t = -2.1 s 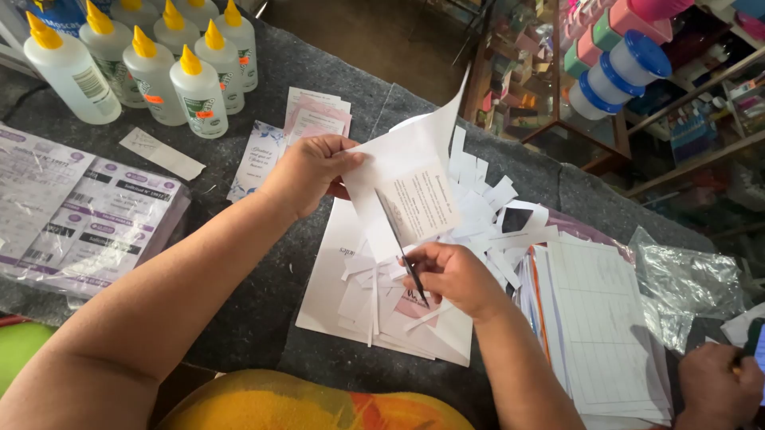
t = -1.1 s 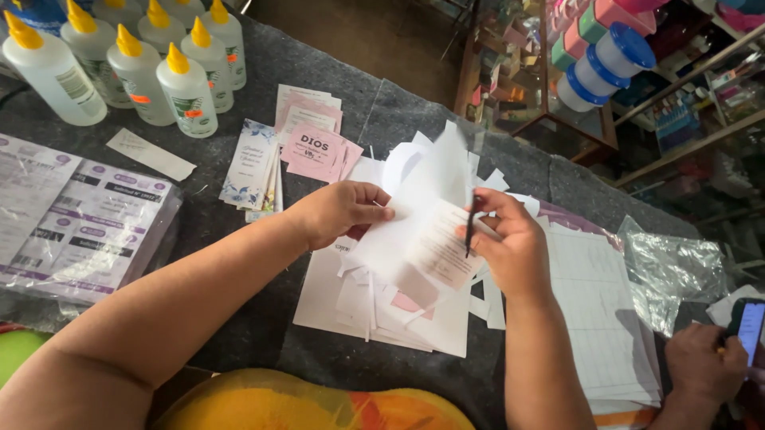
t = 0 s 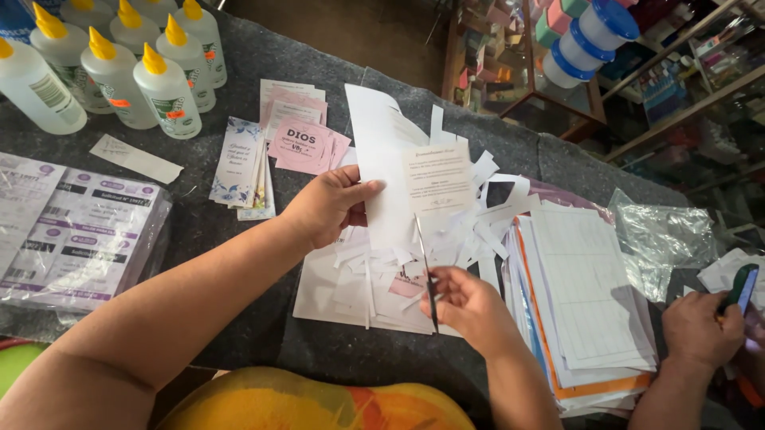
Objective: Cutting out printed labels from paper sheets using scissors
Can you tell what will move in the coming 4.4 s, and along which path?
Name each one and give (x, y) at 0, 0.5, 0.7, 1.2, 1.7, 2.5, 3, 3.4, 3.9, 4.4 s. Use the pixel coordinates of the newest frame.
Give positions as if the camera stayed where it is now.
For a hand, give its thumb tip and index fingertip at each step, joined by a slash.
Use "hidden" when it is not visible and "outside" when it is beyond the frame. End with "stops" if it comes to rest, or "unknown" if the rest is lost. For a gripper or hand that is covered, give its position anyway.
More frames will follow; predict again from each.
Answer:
black-handled scissors: (427, 269) (417, 252) (413, 250) stops
beige printed label: (439, 179) (432, 192) (425, 189) (423, 191) (423, 189) (435, 188) (427, 192) (426, 195) (432, 185) (433, 186)
left hand: (381, 183)/(373, 188) (385, 201)/(385, 183) (385, 200)/(380, 181) (385, 203)/(380, 182) (379, 206)/(374, 190) (391, 217)/(382, 193) (385, 220)/(375, 197) (401, 217)/(390, 185) (398, 214)/(388, 179) (399, 213)/(388, 178)
right hand: (424, 307)/(424, 277) (412, 278)/(412, 253) (409, 278)/(407, 257) (409, 275)/(409, 254) (407, 279)/(407, 258) (405, 276)/(402, 254) stops

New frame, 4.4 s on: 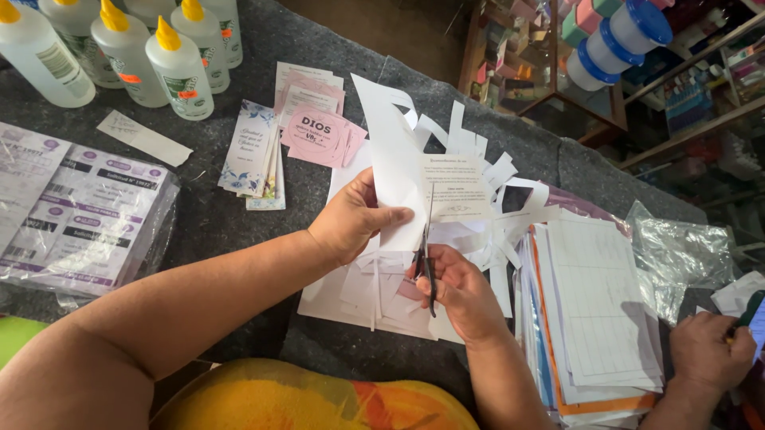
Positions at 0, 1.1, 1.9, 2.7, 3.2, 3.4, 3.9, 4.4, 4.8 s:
beige printed label: (455, 188) (460, 183) (469, 183) (466, 185) (460, 187) (459, 199) (452, 203) stops
left hand: (417, 214)/(408, 175) (416, 216)/(409, 181) (418, 219)/(413, 183) (392, 184)/(394, 184) (387, 176)/(390, 186) (400, 177)/(402, 189) (394, 186)/(398, 196) (393, 188)/(396, 199) (395, 198)/(401, 206)

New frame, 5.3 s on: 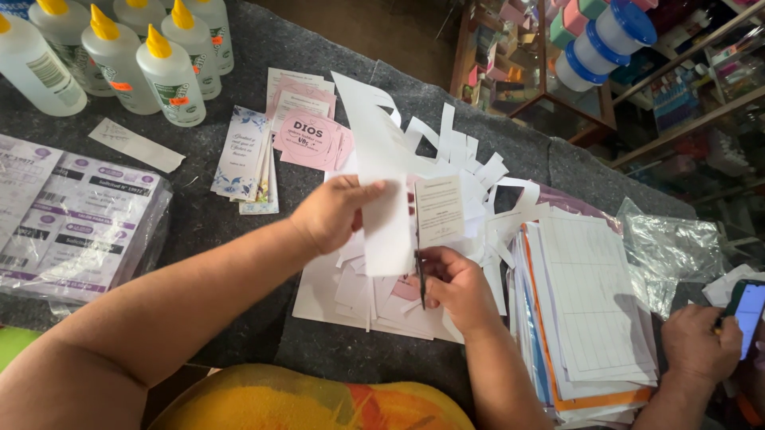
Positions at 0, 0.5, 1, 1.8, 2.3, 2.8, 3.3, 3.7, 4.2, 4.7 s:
black-handled scissors: (418, 253) (461, 233) (418, 244) (419, 242) (421, 241) (434, 248) (415, 248) (410, 254) (404, 226) (407, 217)
white label sheet: (380, 167) (362, 167) (373, 172) (360, 168) (375, 166) (371, 166) (379, 176) (377, 175) (381, 188) (387, 196)
beige printed label: hidden (402, 147) (402, 142) (403, 135) (431, 152) (409, 141) (422, 150) (425, 148) (418, 152) (435, 164)
left hand: (380, 191)/(381, 204) (352, 193)/(348, 162) (370, 213)/(388, 189) (365, 161)/(370, 141) (368, 161)/(373, 154) (368, 158)/(374, 142) (375, 170)/(383, 153) (373, 166)/(379, 150) (377, 174)/(384, 155) (383, 188)/(390, 168)
right hand: (413, 281)/(416, 259) (456, 260)/(448, 241) (426, 272)/(410, 269) (421, 274)/(404, 259) (419, 273)/(406, 257) (428, 275)/(422, 254) (411, 279)/(404, 261) (407, 286)/(408, 266) (400, 266)/(412, 236) (400, 256)/(418, 224)

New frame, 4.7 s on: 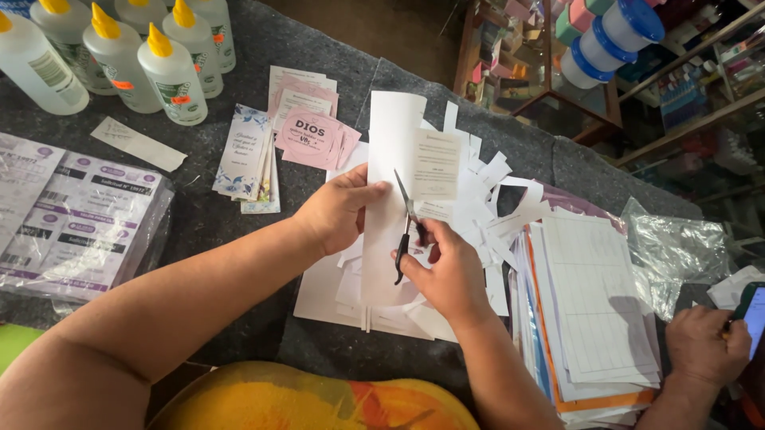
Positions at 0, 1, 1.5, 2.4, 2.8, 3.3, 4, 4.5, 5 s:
white label sheet: (390, 197) (388, 208) (391, 205) (396, 201) (395, 199) (393, 201) (384, 210) (380, 223) (381, 225)
beige printed label: (438, 165) (434, 179) (437, 166) (449, 162) (449, 159) (445, 160) (429, 161) (438, 184) (439, 183)
left hand: (385, 188)/(392, 169) (394, 196)/(399, 175) (392, 196)/(398, 172) (388, 198)/(394, 179) (392, 193)/(396, 175) (390, 194)/(394, 176) (391, 162)/(391, 159) (384, 159)/(383, 164) (383, 160)/(382, 165)
right hand: (402, 257)/(420, 226) (397, 254)/(396, 228) (400, 252)/(400, 224) (402, 258)/(408, 231) (407, 257)/(414, 236) (408, 256)/(416, 236) (403, 263)/(411, 242) (396, 266)/(401, 241) (399, 263)/(405, 238)

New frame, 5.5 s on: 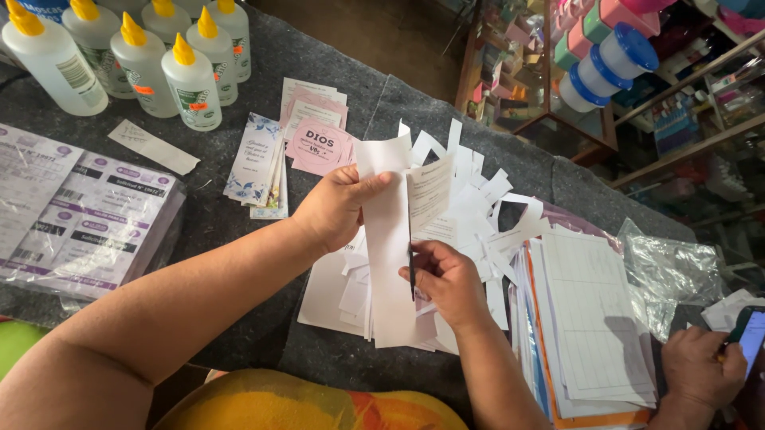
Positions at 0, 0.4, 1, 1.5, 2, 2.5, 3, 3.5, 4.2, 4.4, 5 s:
black-handled scissors: (411, 241) (411, 239) (418, 245) (510, 218) (548, 223) (529, 230) (608, 253) (763, 357) (513, 241) (504, 242) (501, 242)
white label sheet: (387, 236) (389, 239) (387, 240) (374, 223) (345, 231) (355, 231) (610, 201) (536, 245) (538, 234) stops
beige printed label: (439, 228) (439, 228) (439, 228) (439, 228) (439, 228) (439, 228) (439, 228) (439, 228) (439, 228) (437, 250) (390, 178)
beige printed label: (429, 193) (433, 202) (437, 239) (437, 239) (437, 239) (437, 239) (437, 239) (437, 239) (437, 239) (442, 236) (403, 165)
left hand: (396, 171)/(399, 176) (400, 177)/(401, 182) (396, 172)/(399, 177) (382, 152)/(380, 151) (376, 192)/(354, 169) (387, 178)/(399, 147) (595, 220)/(592, 204) (547, 178)/(564, 168) (431, 252)/(436, 207) (431, 250)/(436, 209) (377, 152)/(379, 150)
right hand: (401, 271)/(409, 250) (402, 271)/(410, 250) (406, 274)/(415, 251) (484, 238)/(492, 224) (524, 236)/(530, 222) (509, 244)/(518, 232) (593, 252)/(599, 243) (724, 364)/(744, 365) (491, 254)/(504, 242) (482, 257)/(497, 243) (483, 257)/(493, 244)

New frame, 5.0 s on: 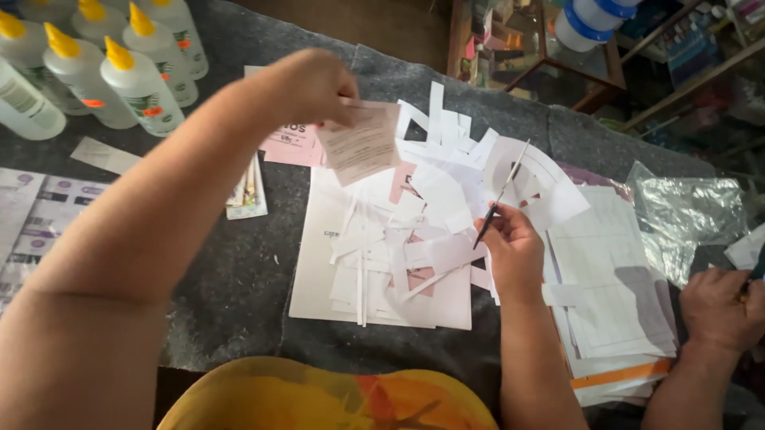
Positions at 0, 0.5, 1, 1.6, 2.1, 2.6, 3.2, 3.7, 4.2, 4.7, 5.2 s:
black-handled scissors: (496, 203) (491, 204) (489, 204) (491, 204) (489, 203) (480, 206) stops
beige printed label: (361, 152) (289, 140) (297, 147) hidden hidden hidden hidden hidden hidden hidden hidden
beige printed label: (359, 135) (281, 125) (291, 113) stops
white paper scrap with cutouts: (400, 203) (400, 203) (400, 203) (400, 203) (400, 203) (400, 203) (416, 208) (424, 200) (418, 198) (423, 208) (426, 206)
left hand: (348, 125)/(350, 123) (282, 116)/(283, 84) (293, 178)/(310, 97) (297, 149)/(331, 87) (375, 168)/(374, 154) (399, 186)/(388, 144) (396, 183)/(397, 134) (375, 143)/(401, 135) (389, 149)/(399, 134) (397, 166)/(397, 145) (399, 157)/(398, 146)
right hand: (479, 221)/(489, 206) (475, 222)/(485, 207) (474, 223)/(484, 207) (474, 226)/(485, 207) (470, 225)/(486, 206) (465, 227)/(478, 208) stops

